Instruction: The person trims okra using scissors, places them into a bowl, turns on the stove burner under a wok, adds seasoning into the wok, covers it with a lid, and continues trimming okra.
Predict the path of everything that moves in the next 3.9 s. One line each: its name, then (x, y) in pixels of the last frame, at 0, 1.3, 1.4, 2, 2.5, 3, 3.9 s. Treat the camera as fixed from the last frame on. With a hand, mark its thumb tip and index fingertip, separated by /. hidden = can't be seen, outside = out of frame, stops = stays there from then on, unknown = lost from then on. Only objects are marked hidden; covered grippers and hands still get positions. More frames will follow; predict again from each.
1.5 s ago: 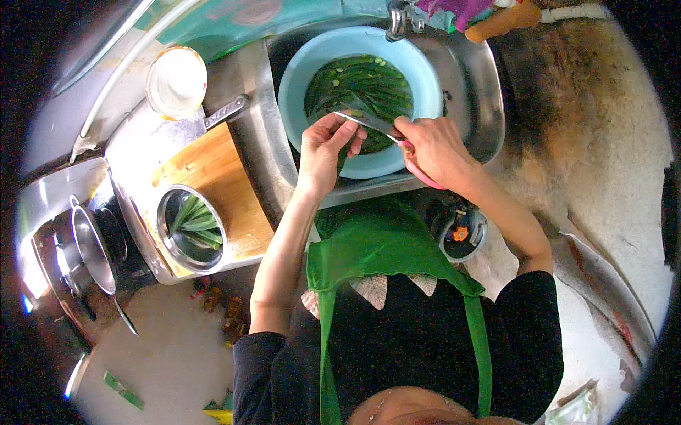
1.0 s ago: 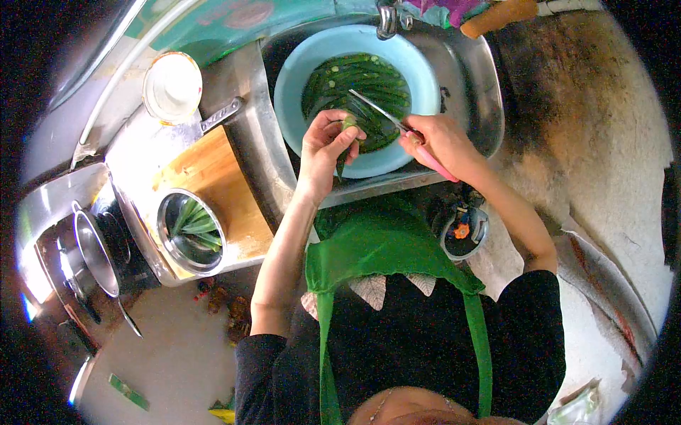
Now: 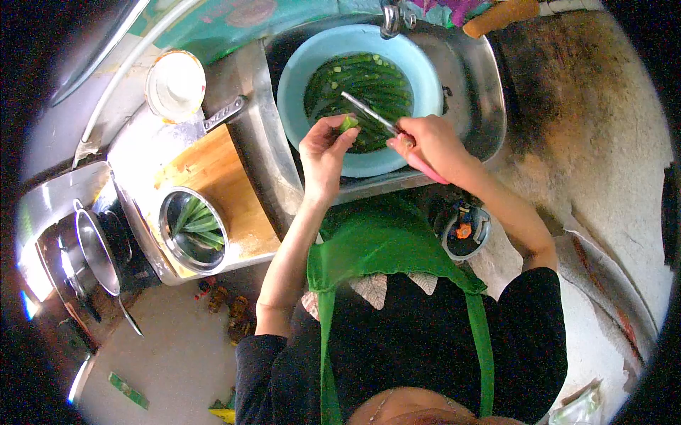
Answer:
pink-handled scissors: (395, 132) (431, 118) (435, 120) (396, 125) (374, 137) (387, 144) (384, 139)
okra pod: hidden hidden hidden (340, 114) (323, 132) (339, 142) (342, 144)
left hand: (355, 130)/(351, 120) (368, 125)/(378, 115) (365, 124)/(375, 112) (344, 110)/(347, 103) (330, 126)/(335, 122) (347, 131)/(349, 144) (350, 132)/(349, 123)
right hand: (397, 141)/(410, 139) (431, 125)/(440, 126) (435, 127)/(444, 129) (409, 133)/(406, 123) (390, 140)/(386, 133) (392, 149)/(404, 149) (398, 145)/(397, 136)

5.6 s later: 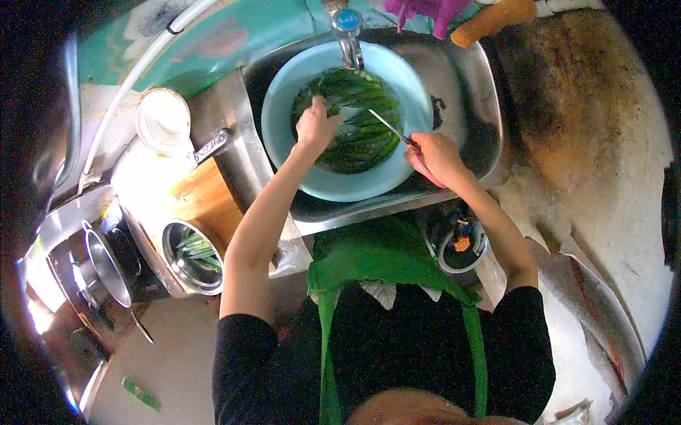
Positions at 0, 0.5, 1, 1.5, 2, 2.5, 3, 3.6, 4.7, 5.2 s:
pink-handled scissors: (408, 142) (344, 161) (348, 180) (366, 174) (371, 166) (360, 179) (372, 168) (351, 176) (403, 145) (382, 136)
okra pod: (331, 110) (296, 163) (298, 185) (318, 189) (316, 187) (315, 175) (318, 172) (308, 176) hidden hidden
left hand: (330, 119)/(321, 110) (299, 159)/(305, 145) (306, 169)/(314, 172) (326, 164)/(332, 169) (322, 164)/(331, 159) (323, 164)/(328, 167) (323, 161)/(330, 157) (320, 175)/(317, 165) (320, 122)/(317, 111) (330, 123)/(327, 119)
right hand: (409, 150)/(416, 150) (362, 167)/(356, 159) (361, 182)/(361, 176) (374, 178)/(384, 180) (374, 174)/(380, 169) (372, 184)/(374, 179) (372, 177)/(387, 178) (366, 182)/(364, 172) (409, 158)/(420, 161) (368, 149)/(374, 150)

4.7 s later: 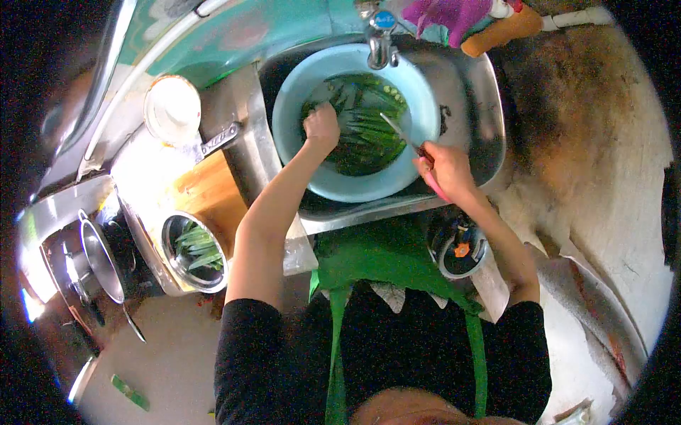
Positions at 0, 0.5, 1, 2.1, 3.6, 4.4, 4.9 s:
pink-handled scissors: (413, 148) (395, 137) (360, 136) (376, 172) (377, 173) (381, 164) (429, 150)
okra pod: hidden (347, 124) (324, 143) (326, 162) (332, 179) (313, 195) hidden
left hand: (329, 123)/(326, 112) (344, 123)/(340, 119) (316, 136)/(323, 136) (324, 156)/(333, 151) (324, 163)/(338, 156) (316, 176)/(333, 169) (277, 194)/(278, 184)
right hand: (419, 160)/(429, 163) (381, 149)/(386, 151) (341, 146)/(353, 137) (382, 182)/(387, 169) (385, 181)/(389, 170) (389, 168)/(394, 163) (431, 158)/(439, 159)

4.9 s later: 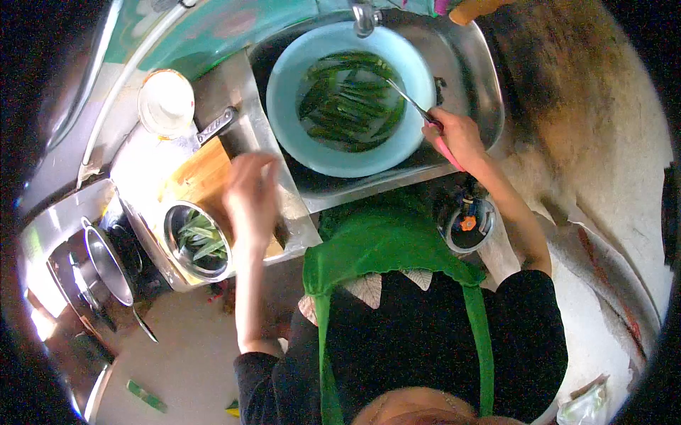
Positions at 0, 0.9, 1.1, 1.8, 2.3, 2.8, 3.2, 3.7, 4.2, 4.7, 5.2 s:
pink-handled scissors: (426, 117) (391, 120) (365, 130) (367, 147) (386, 132) (367, 147) (381, 136) (368, 143) (373, 140) (412, 111) (413, 107)
okra pod: hidden (329, 119) (314, 132) (317, 158) (326, 151) (324, 159) (326, 148) (321, 147) (319, 147) hidden hidden
left hand: (273, 169)/(273, 159) (336, 112)/(337, 104) (322, 127)/(321, 115) (327, 142)/(331, 149) (325, 136)/(333, 127) (333, 145)/(329, 134) (337, 147)/(331, 135) (330, 148)/(326, 129) (327, 150)/(322, 133) (196, 229)/(197, 220) (363, 95)/(359, 91)
right hand: (428, 125)/(436, 126) (404, 128)/(403, 120) (381, 134)/(374, 125) (373, 152)/(384, 148) (391, 145)/(398, 137) (383, 154)/(381, 143) (377, 149)/(397, 144) (378, 151)/(383, 135) (375, 152)/(384, 141) (411, 122)/(421, 121) (413, 116)/(421, 117)

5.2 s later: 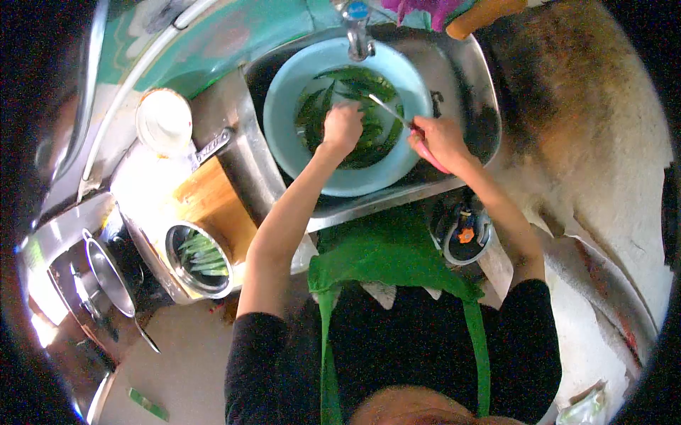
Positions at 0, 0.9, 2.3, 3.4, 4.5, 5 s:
pink-handled scissors: (410, 126) (346, 144) (352, 165) (361, 167) (413, 117) (405, 120)
okra pod: hidden (301, 153) (308, 176) (315, 166) hidden hidden
left hand: (360, 112)/(357, 108) (306, 148)/(313, 145) (316, 163)/(314, 149) (324, 166)/(315, 156) (282, 157)/(280, 160) (307, 145)/(309, 141)
right hand: (410, 135)/(418, 136) (365, 148)/(356, 139) (367, 171)/(365, 160) (373, 170)/(377, 166) (411, 129)/(420, 132) (403, 135)/(410, 137)

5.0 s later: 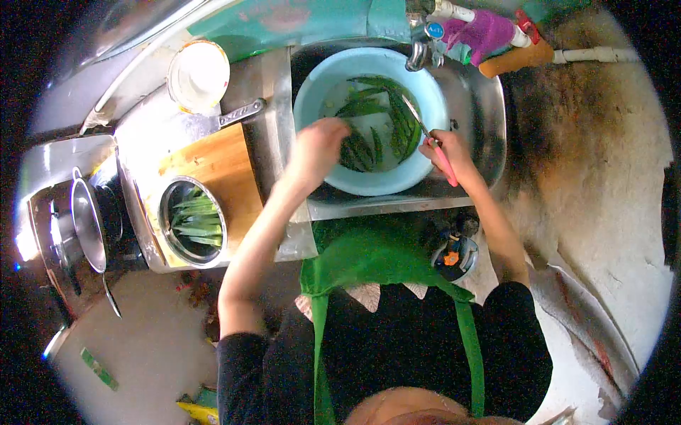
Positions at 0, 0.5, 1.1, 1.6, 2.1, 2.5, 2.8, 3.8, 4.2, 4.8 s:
pink-handled scissors: (428, 135) (428, 140) (390, 140) (387, 151) (390, 162) (398, 160) (399, 158) (395, 153) (400, 158) (395, 159)
okra pod: hidden hidden (331, 126) (343, 144) (342, 163) (353, 155) (351, 159) (353, 163) (354, 163) (356, 154)
left hand: (341, 132)/(342, 130) (369, 130)/(368, 117) (335, 126)/(339, 121) (348, 139)/(355, 132) (353, 145)/(358, 149) (360, 147)/(367, 146) (361, 144)/(366, 138) (357, 144)/(366, 141) (363, 149)/(368, 145) (366, 152)/(365, 142)
right hand: (423, 147)/(428, 150) (428, 139)/(427, 151) (398, 152)/(393, 141) (398, 161)/(401, 152) (398, 168)/(405, 161) (398, 167)/(410, 167) (403, 166)/(409, 157) (408, 160)/(408, 150) (407, 165)/(413, 161) (409, 168)/(409, 159)

